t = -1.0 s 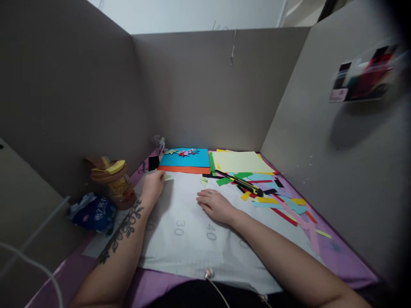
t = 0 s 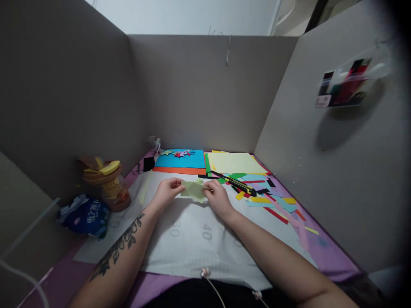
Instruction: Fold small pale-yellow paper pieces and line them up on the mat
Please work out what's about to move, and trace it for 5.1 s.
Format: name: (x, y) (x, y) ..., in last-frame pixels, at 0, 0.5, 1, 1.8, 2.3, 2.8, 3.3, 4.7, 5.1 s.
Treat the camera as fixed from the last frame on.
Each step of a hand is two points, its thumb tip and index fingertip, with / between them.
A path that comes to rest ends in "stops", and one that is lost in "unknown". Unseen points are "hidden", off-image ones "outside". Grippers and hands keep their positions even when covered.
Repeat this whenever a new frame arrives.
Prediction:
pale-yellow creased paper piece: (193, 190) (192, 190) (193, 181) (192, 183) (193, 187) (195, 187) (200, 188) (199, 194) (193, 189)
pale-yellow flat paper square: hidden hidden hidden hidden (192, 188) (192, 189) hidden (162, 185) (162, 185)
left hand: (186, 187)/(186, 185) (189, 188)/(187, 186) (191, 184)/(190, 181) (195, 188)/(192, 183) (192, 189)/(191, 185) (191, 184)/(190, 182) (179, 182)/(178, 175) (197, 192)/(194, 187) (193, 189)/(191, 189)
right hand: (206, 190)/(201, 188) (201, 194)/(197, 181) (194, 197)/(192, 180) (196, 194)/(192, 181) (198, 191)/(193, 184) (201, 186)/(202, 188) (207, 186)/(209, 178) (206, 184)/(209, 190) (208, 194)/(201, 191)

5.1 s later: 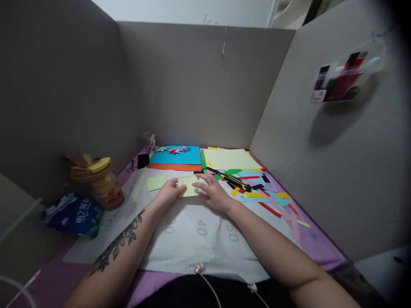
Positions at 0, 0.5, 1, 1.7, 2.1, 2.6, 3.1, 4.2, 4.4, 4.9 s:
pale-yellow creased paper piece: (188, 186) (188, 190) (191, 184) (191, 185) (191, 184) (191, 185) (191, 186) (193, 186) (193, 184) (194, 179)
left hand: (188, 186)/(186, 187) (187, 186)/(184, 180) (192, 188)/(189, 176) (195, 187)/(190, 180) (195, 187)/(190, 180) (195, 187)/(190, 181) (194, 187)/(188, 183) (194, 191)/(190, 195) (193, 190)/(187, 195) (192, 187)/(187, 193)
right hand: (203, 191)/(196, 188) (199, 192)/(196, 193) (199, 186)/(203, 188) (199, 184)/(203, 187) (200, 183)/(203, 187) (199, 183)/(203, 186) (199, 184)/(205, 178) (200, 185)/(205, 179) (200, 184)/(206, 176) (206, 177)/(214, 173)

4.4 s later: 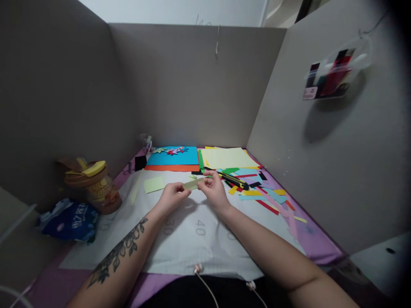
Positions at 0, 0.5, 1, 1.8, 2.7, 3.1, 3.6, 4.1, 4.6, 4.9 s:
pale-yellow creased paper piece: (191, 185) (191, 180) (192, 183) (184, 198) stops
left hand: (191, 190)/(185, 196) (189, 188)/(185, 193) (187, 189)/(187, 190) (177, 200)/(180, 188) (179, 212)/(187, 211) (179, 211)/(186, 212) (181, 209)/(189, 207) (184, 211)/(187, 209) (184, 212)/(188, 211) (183, 215)/(188, 214)
right hand: (197, 184)/(204, 176) (203, 177)/(211, 172) (200, 185)/(200, 184) (190, 204)/(189, 207) (193, 200)/(192, 201) (191, 197)/(191, 199) (191, 196)/(191, 199) (191, 196)/(192, 199) (191, 196)/(192, 198) (196, 194)/(197, 191)

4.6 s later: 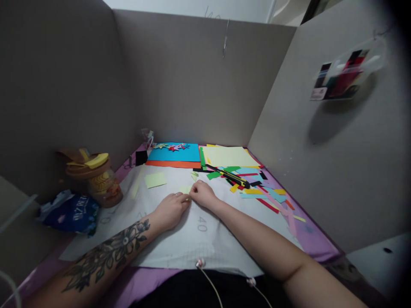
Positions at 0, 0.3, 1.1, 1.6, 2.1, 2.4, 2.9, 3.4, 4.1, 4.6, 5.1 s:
left hand: (186, 208)/(189, 207) (185, 211)/(189, 210) (183, 203)/(185, 202) (184, 205)/(191, 204) (185, 207)/(191, 206) (187, 206)/(191, 206) (188, 206)/(190, 206) (182, 203)/(182, 204) (182, 195)/(182, 199) stops
right hand: (193, 192)/(193, 194) (197, 191)/(198, 187) (198, 203)/(189, 204) (192, 192)/(191, 194) (192, 191)/(191, 194) (191, 196)/(193, 189) (198, 201)/(190, 202) (192, 206)/(186, 205) (195, 208)/(186, 206) stops

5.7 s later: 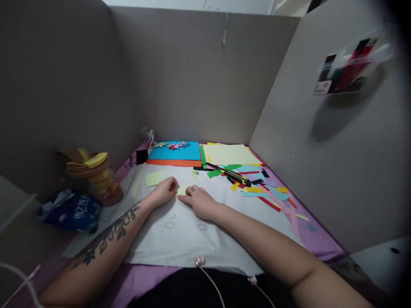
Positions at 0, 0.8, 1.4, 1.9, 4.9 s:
pale-yellow creased paper piece: (182, 190) (184, 191) (196, 197) (186, 188) (185, 190)
left hand: (175, 190)/(177, 188) (178, 188)/(180, 190) (188, 193)/(186, 190) (185, 192)/(187, 188) (185, 198)/(187, 193)
right hand: (191, 203)/(178, 198) (197, 196)/(191, 197) (197, 186)/(195, 176) (188, 191)/(186, 192) (195, 213)/(184, 201)

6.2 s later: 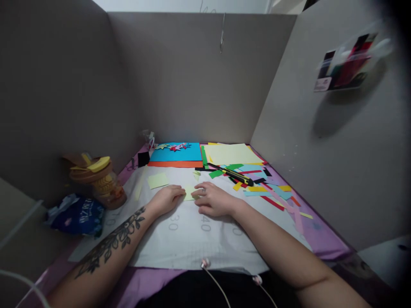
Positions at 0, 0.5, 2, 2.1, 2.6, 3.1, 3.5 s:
left hand: (181, 195)/(188, 195) (179, 197)/(188, 199) (186, 203)/(197, 205) (186, 203)/(196, 205) (185, 204)/(194, 208) (191, 206)/(195, 208) (190, 207)/(190, 211)
right hand: (200, 209)/(199, 209) (196, 194)/(192, 195) (196, 191)/(195, 193) (196, 191)/(195, 193) (196, 191)/(195, 193) (198, 187)/(200, 184) (204, 190)/(196, 191)

